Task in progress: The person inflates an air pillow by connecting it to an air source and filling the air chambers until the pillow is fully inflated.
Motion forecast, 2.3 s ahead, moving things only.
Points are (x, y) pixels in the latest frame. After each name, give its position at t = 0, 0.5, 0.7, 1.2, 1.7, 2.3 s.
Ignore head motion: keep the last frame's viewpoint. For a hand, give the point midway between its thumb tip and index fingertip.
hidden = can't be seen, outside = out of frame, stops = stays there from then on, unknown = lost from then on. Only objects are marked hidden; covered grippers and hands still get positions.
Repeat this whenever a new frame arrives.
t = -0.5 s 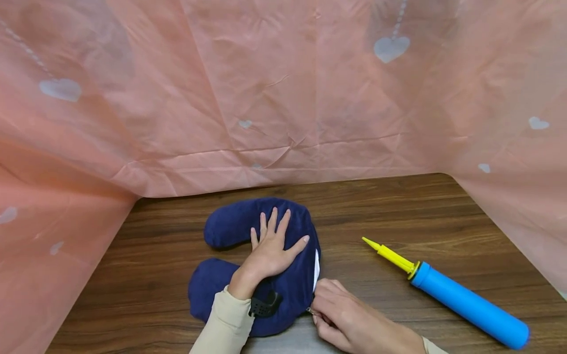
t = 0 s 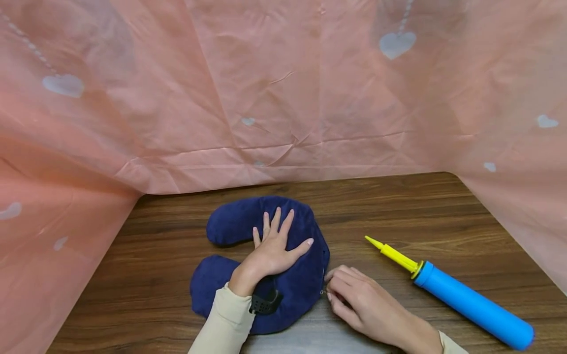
right hand: (330, 295) (340, 265) (337, 254) (335, 234) (336, 224) (315, 200)

